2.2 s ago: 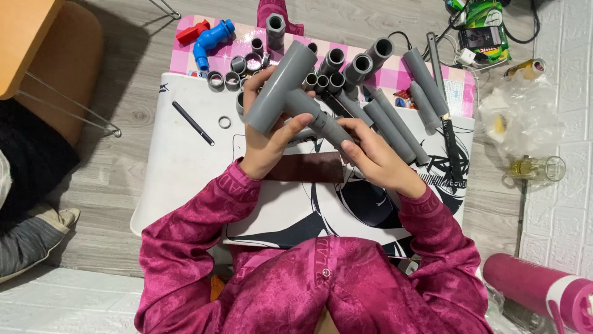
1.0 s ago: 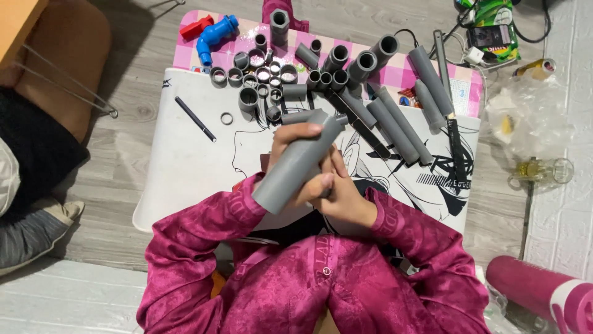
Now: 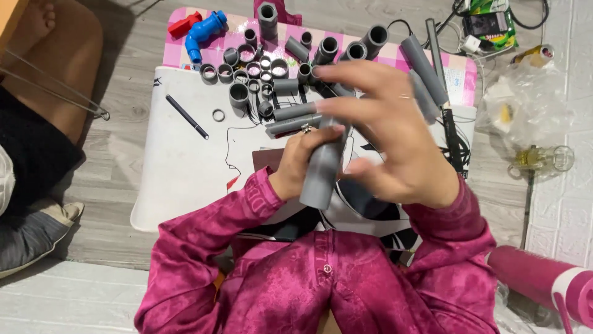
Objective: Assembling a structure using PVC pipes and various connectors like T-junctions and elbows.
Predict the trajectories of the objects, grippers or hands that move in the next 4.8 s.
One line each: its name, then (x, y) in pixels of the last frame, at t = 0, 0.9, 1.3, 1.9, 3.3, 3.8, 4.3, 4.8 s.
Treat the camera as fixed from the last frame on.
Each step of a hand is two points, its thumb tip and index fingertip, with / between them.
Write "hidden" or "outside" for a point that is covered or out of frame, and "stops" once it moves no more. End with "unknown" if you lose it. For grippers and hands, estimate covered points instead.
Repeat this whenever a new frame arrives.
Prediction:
gray PVC T-junction with stem pipe: (323, 165) (319, 168) (307, 97) (207, 46) (190, 56) (203, 72) (179, 56) (310, 136)
gray PVC reducer coupling: (373, 42) (377, 47) (378, 49) (383, 113) (383, 112) (370, 119) (309, 145) hidden
left hand: (349, 169)/(336, 131) (341, 170)/(314, 127) (340, 130)/(305, 50) (211, 24)/outside (190, 27)/(233, 67) (238, 62)/(257, 90) (229, 79)/(239, 109) (348, 169)/(346, 90)
right hand: (353, 167)/(320, 110) (379, 84)/(367, 79) (386, 62)/(375, 42) (396, 124)/(417, 93) (347, 124)/(365, 90) (339, 134)/(352, 98) (461, 81)/(420, 51) (414, 124)/(389, 90)

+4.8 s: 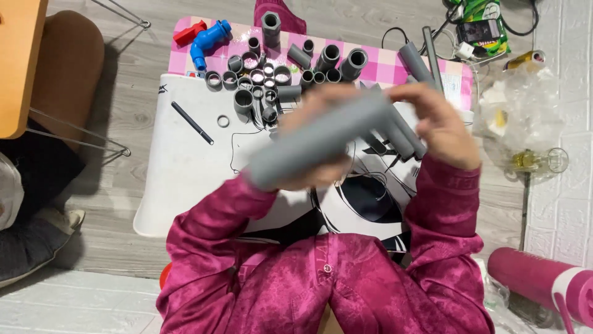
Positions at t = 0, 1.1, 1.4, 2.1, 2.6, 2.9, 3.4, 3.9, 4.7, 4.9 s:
gray PVC T-junction with stem pipe: (320, 137) (340, 142) (337, 154) (351, 148) (369, 178) (232, 184) (252, 48) (289, 40) (302, 80) (297, 101)
long gray PVC pipe with angled end: (398, 137) (398, 137) (378, 111) hidden (505, 165) (416, 71) (317, 46) (193, 14) (231, 15) (260, 15)
gray PVC pipe with printed lettering: (417, 65) (417, 65) (417, 65) (417, 65) (417, 65) (417, 65) (417, 65) (417, 65) (417, 65) (431, 75)
left hand: (357, 169)/(355, 93) (362, 171)/(383, 121) (356, 186)/(384, 139) (373, 172)/(356, 153) (365, 198)/(367, 183) (274, 159)/(275, 154) (264, 76)/(229, 23) (307, 76)/(251, 37) (325, 124)/(293, 54) (331, 133)/(306, 70)
right hand: (417, 126)/(392, 94) (403, 125)/(395, 112) (377, 132)/(391, 129) (426, 127)/(434, 112) (470, 163)/(446, 150) (507, 152)/(510, 155) (395, 84)/(411, 43) (354, 78)/(363, 53) (437, 92)/(442, 83) (427, 91)/(434, 83)

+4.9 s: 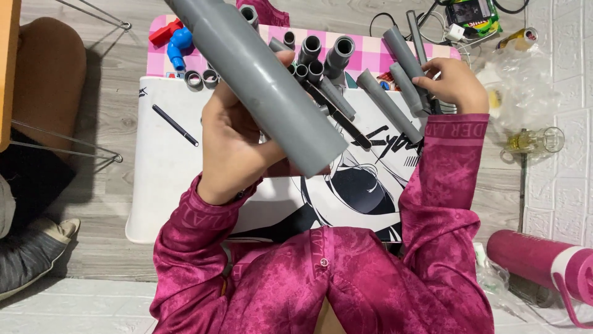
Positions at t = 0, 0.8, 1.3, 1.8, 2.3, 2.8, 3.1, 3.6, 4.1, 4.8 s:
gray PVC T-junction with stem pipe: (269, 97) (274, 57) (304, 69) (340, 94) (312, 31) (288, 15) (251, 13) (204, 40) (118, 24) (268, 65)
gray PVC reducer coupling: hidden hidden hidden hidden (290, 147) (284, 155) (311, 158) (308, 166) (414, 88) (508, 56)
long gray PVC pipe with angled end: (190, 9) (97, 17) (116, 24) (143, 75) (154, 26) (135, 8) (94, 51) (103, 111) (26, 100) (118, 69)
gray PVC pipe with printed lettering: (406, 61) hidden (415, 116) (460, 119) (413, 31) outside hidden hidden hidden (399, 51)
left hand: (307, 129)/(276, 64) (298, 92)/(251, 52) (311, 102)/(273, 70) (348, 129)/(320, 68) (333, 98)/(324, 101) (317, 66)/(300, 93) (303, 70)/(301, 96) (200, 39)/(237, 67) (122, 12)/(170, 53) (302, 72)/(291, 113)
right hand: (415, 77)/(422, 68) (431, 126)/(444, 94) (435, 129)/(449, 97) (477, 131)/(498, 98) (515, 49)/(492, 9) (428, 46)/(450, 8) (304, 163)/(291, 148) (304, 181)/(304, 175) (390, 96)/(394, 90) (498, 54)/(510, 37)

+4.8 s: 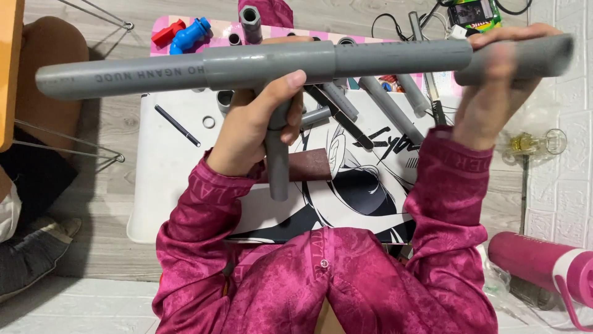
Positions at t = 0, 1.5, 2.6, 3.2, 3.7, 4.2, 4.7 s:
gray PVC T-junction with stem pipe: (271, 69) (297, 88) (245, 51) (230, 30) (268, 48) (224, 28) (149, 26)
gray PVC reducer coupling: (511, 59) (509, 64) (526, 69) (449, 82) (432, 97) (497, 79) (324, 146)
long gray PVC pipe with angled end: (122, 77) (152, 91) (111, 172) (134, 8) (123, 14) (85, 22) (40, 32)
gray PVC pipe with printed lettering: (403, 58) (421, 83) (296, 7) (361, 64) (370, 81) (360, 65) (402, 92)
left hand: (304, 76)/(293, 116) (327, 100)/(330, 65) (268, 93)/(260, 38) (245, 49)/(207, 13) (273, 72)/(252, 48) (245, 49)/(190, 14) (168, 25)/(186, 59)
right hand: (501, 58)/(514, 41) (559, 60)/(515, 40) (577, 68)/(535, 43) (481, 94)/(430, 66) (450, 109)/(421, 75) (508, 75)/(475, 70) (313, 164)/(347, 152)

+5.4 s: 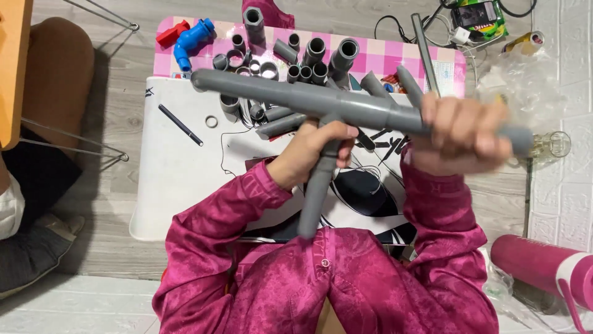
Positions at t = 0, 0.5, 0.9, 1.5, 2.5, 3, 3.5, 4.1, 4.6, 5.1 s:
gray PVC T-junction with stem pipe: (335, 111) (300, 89) (382, 224) (379, 226) (374, 180) (382, 206) (376, 166) (263, 55) (296, 51) (311, 65)
gray PVC reducer coupling: (345, 55) (345, 55) (345, 55) (345, 55) (345, 55) (345, 55) (345, 55) (345, 55) (389, 36) (375, 66)
long gray PVC pipe with angled end: (239, 85) (155, 68) (361, 142) (351, 142) (398, 152) (385, 134) (407, 86) (369, 116) stops
gray PVC pipe with printed lettering: (459, 128) (529, 123) (384, 135) (348, 142) (414, 183) (386, 123) (390, 97) (351, 114) stops
left hand: (354, 132)/(345, 146) (329, 111)/(317, 130) (385, 245)/(369, 238) (367, 251)/(352, 249) (381, 193)/(371, 165) (379, 230)/(380, 230) (383, 195)/(378, 192) (283, 76)/(282, 100) (304, 61)/(306, 50) (315, 74)/(321, 108)
right hand: (481, 145)/(478, 151) outside/(590, 110) (390, 141)/(347, 101) (359, 142)/(326, 117) (377, 153)/(420, 134) (406, 138)/(395, 91) (393, 76)/(414, 42) (353, 81)/(374, 48) (391, 45)/(412, 32) (386, 84)/(395, 57)

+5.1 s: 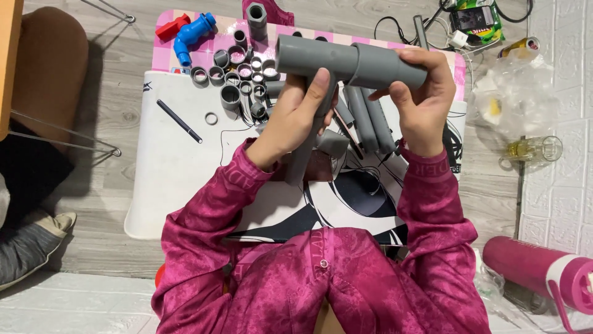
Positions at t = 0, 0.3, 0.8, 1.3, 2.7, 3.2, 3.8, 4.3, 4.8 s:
gray PVC T-junction with stem pipe: (321, 65) (277, 39) (302, 26) (331, 61) (286, 18) (309, 47) (306, 52) (307, 54) (313, 54)
gray PVC reducer coupling: (331, 143) (331, 143) (342, 129) (397, 104) (360, 15) (390, 52) (386, 58) stops
gray PVC reducer coupling: (389, 68) (352, 12) (263, 5) (282, 16) (225, 9) (245, 25) (241, 31) (239, 35) (250, 32)
long gray PVC pipe with angled end: (380, 123) (380, 123) (380, 123) hidden (515, 63) (499, 67) (499, 75) (495, 77) (466, 79)
left hand: (325, 74)/(328, 109) (293, 59)/(295, 66) (288, 55)/(279, 39) (314, 89)/(306, 81) (307, 62)/(293, 55) (325, 88)/(307, 106) (322, 94)/(305, 77) (320, 96)/(308, 71) (327, 93)/(314, 86)
right hand: (395, 86)/(404, 59) (350, 113)/(369, 66) (333, 149)/(333, 112) (383, 126)/(413, 96) (485, 71)/(511, 42) (494, 76)/(502, 50) (490, 87)/(506, 62) (492, 90)/(501, 64) (448, 73)/(461, 60)

